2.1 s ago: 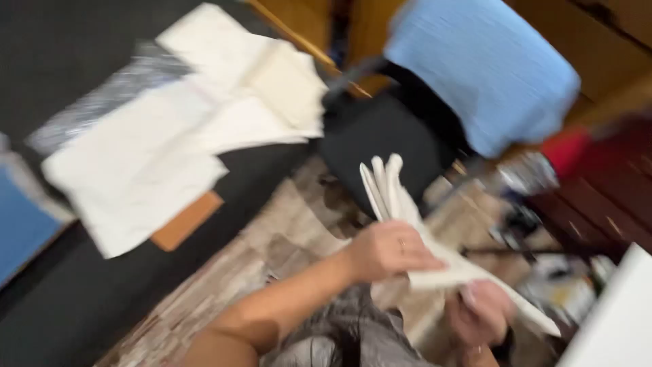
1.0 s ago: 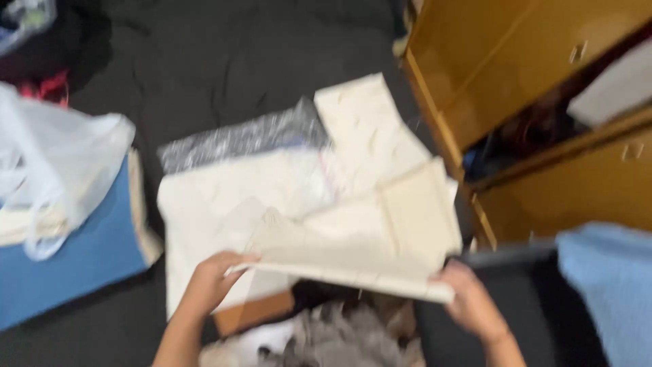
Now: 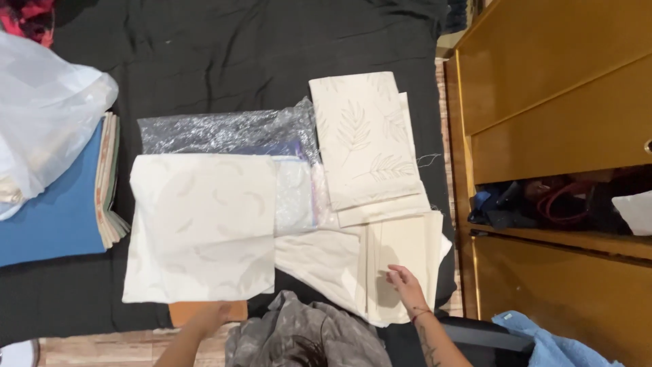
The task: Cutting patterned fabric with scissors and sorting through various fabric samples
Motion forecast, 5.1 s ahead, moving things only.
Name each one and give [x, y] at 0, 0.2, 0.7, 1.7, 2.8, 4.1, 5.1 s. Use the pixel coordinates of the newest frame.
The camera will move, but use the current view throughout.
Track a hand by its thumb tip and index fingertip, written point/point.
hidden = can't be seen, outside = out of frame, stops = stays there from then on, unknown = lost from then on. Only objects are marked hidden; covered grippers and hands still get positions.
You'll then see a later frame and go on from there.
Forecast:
left hand: [234, 309]/[234, 305] [235, 329]/[238, 317] [199, 272]/[204, 259] outside outside outside outside
right hand: [392, 270]/[387, 266] [374, 255]/[367, 253] outside outside outside outside outside

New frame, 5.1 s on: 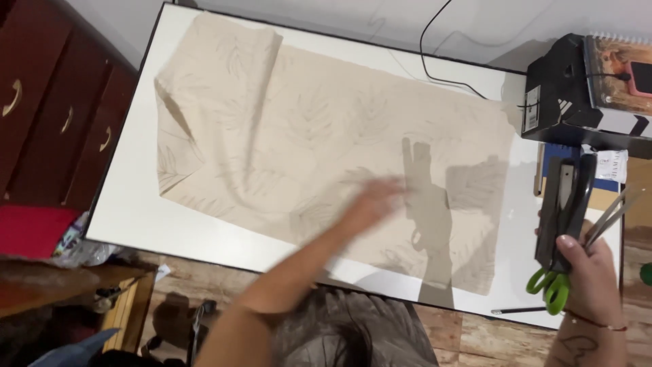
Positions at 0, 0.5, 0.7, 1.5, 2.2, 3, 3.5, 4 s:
large beige leaf-print fabric: [336, 153] [351, 177] [326, 179] [230, 189] [205, 241] [274, 231] [318, 201] [319, 175]
green-handled scissors: [576, 260] [447, 213] [396, 191] [302, 285] [305, 244] [308, 203] [390, 150] [393, 122]
black stapler: [565, 209] [428, 179] [375, 166] [377, 142] [377, 142] [377, 142] [375, 143] [387, 123]
left hand: [399, 201]/[415, 190] [379, 222]/[384, 197] [277, 206]/[269, 185] [209, 209]/[208, 220] [192, 266]/[182, 257] [215, 288]/[215, 288] [268, 272]/[267, 270] [257, 275]/[255, 282]
right hand: [558, 237]/[550, 219] [424, 194]/[433, 188] [373, 186]/[392, 183] [293, 245]/[286, 248] outside/[316, 358] [328, 221]/[325, 196] [396, 162]/[405, 148] [389, 139]/[409, 117]

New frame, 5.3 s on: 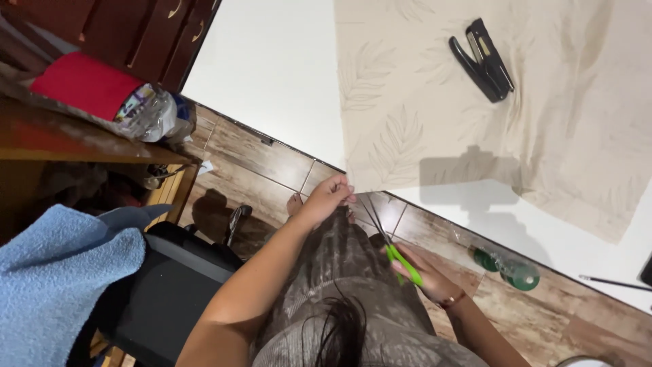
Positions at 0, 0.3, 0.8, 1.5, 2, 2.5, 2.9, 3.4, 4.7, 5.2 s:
large beige leaf-print fabric: [494, 107] [489, 116] [487, 116] [486, 111] [487, 107] [486, 102] [484, 100] [487, 95] [490, 93] [493, 94]
green-handled scissors: [388, 245] [371, 224] [359, 215] [359, 212] [358, 197] [358, 186] [359, 176] [361, 165] [357, 135] [358, 122]
left hand: [352, 188]/[350, 193] [353, 189]/[351, 191] [353, 189]/[350, 189] [350, 191]/[352, 190] [350, 191]/[351, 189] [348, 191]/[350, 190] [347, 190]/[348, 191] [346, 195]/[348, 194] [340, 197]/[344, 196] [339, 202]/[345, 197]
right hand: [394, 265]/[386, 241] [365, 240]/[358, 234] [351, 229]/[346, 222] [351, 228]/[349, 219] [353, 209]/[349, 204] [349, 196]/[348, 192] [352, 188]/[349, 189] [353, 177]/[352, 178] [352, 145]/[349, 144] [352, 129]/[348, 134]

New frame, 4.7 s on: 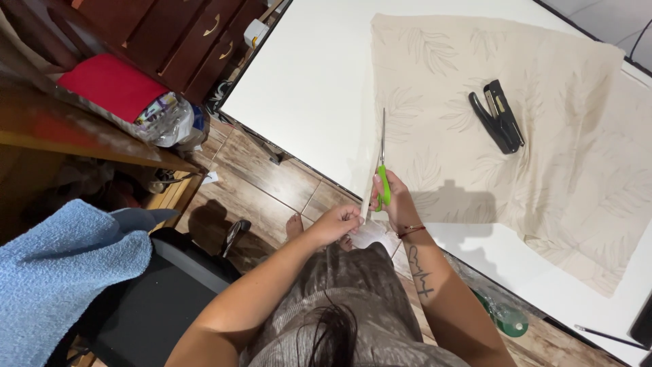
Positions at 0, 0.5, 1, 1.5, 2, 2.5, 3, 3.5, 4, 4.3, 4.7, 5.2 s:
green-handled scissors: [382, 166] [384, 154] [380, 150] [382, 134] [382, 132] [384, 119] [383, 112] [384, 97] [383, 82] [384, 74] [382, 75] [382, 57]
thin beige fabric strip: [367, 199] [366, 202] [362, 190] [367, 186] [367, 180] [366, 176] [366, 169] [366, 158] [366, 152] [366, 144] [365, 141] [366, 131]
left hand: [359, 223]/[362, 221] [357, 227]/[362, 223] [353, 228]/[353, 227] [358, 228]/[357, 229] [356, 230]/[356, 231] [357, 231]/[357, 231] [354, 227]/[351, 232] stops
right hand: [377, 175]/[372, 174] [378, 159]/[372, 164] [374, 158]/[369, 162] [378, 140]/[372, 146] [375, 139]/[372, 147] [379, 122]/[372, 130] [375, 119]/[374, 129] [376, 102]/[375, 113] [379, 86]/[369, 93] [381, 73]/[369, 86] [375, 82]/[371, 92] [380, 55]/[367, 67]

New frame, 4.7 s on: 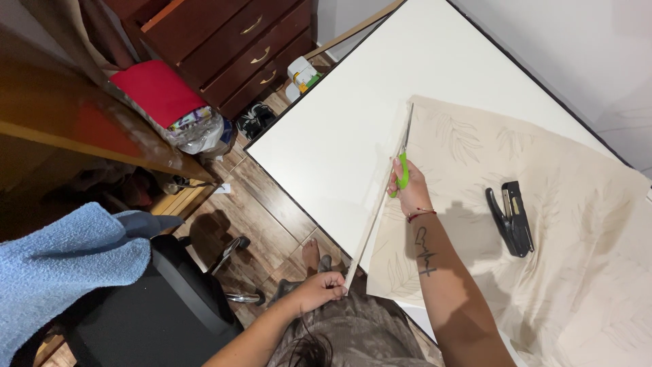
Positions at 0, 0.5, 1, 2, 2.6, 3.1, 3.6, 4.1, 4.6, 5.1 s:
large beige leaf-print fabric: [525, 243] [527, 240] [527, 237] [534, 253] [534, 253] [534, 253] [554, 248] [528, 243] [526, 246] [445, 215]
green-handled scissors: [403, 153] [407, 136] [407, 135] [372, 228] outside outside outside [510, 213] [508, 205] [616, 326]
black stapler: [510, 220] [510, 220] [510, 220] [510, 220] [510, 220] [510, 220] [510, 220] [505, 205] [499, 200] [591, 316]
thin beige fabric strip: [373, 214] [376, 206] [377, 201] [354, 214] [492, 347] outside outside outside hidden hidden
left hand: [346, 289]/[339, 293] [345, 289]/[339, 292] [346, 290]/[340, 294] [346, 271]/[340, 277] [408, 282]/[412, 280] [449, 312]/[450, 310] [468, 232]/[474, 208] [450, 230]/[460, 204] [430, 222]/[439, 197] [396, 185]/[395, 182]
right hand: [395, 158]/[389, 165] [405, 136]/[392, 140] [399, 137]/[391, 141] [357, 237]/[353, 233] outside/[492, 360] outside outside [492, 233]/[520, 213] [483, 224]/[516, 204] [587, 319]/[607, 321]

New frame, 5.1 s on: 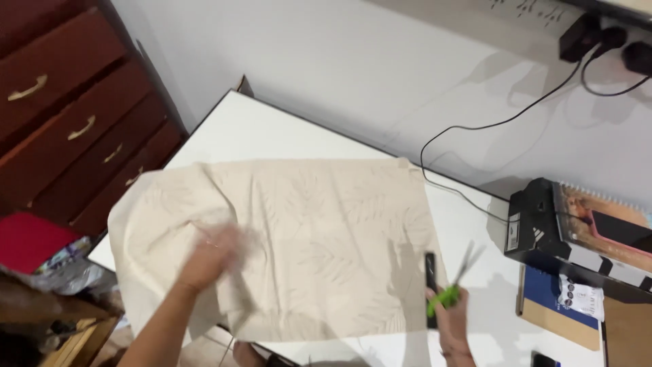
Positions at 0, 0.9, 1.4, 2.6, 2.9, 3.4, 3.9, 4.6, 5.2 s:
large beige leaf-print fabric: [280, 250] [309, 240] [312, 236] [336, 221] [341, 224] [342, 257] [339, 262] stops
green-handled scissors: [451, 288] [479, 339] [465, 313] [349, 232] [362, 279] outside outside stops
black stapler: [431, 288] [454, 326] [440, 317] [340, 233] [344, 240] stops
left hand: [231, 241]/[240, 239] [351, 193]/[345, 179] [309, 273]/[297, 247] [280, 313]/[277, 295] [276, 329]/[262, 301] [271, 337]/[273, 337] [270, 339]/[275, 340] [270, 340]/[274, 342] [268, 323]/[269, 335]
right hand: [428, 292]/[448, 288] [453, 342]/[474, 334] [438, 325]/[457, 314] [339, 253]/[357, 229] [356, 302]/[360, 278] outside outside outside outside

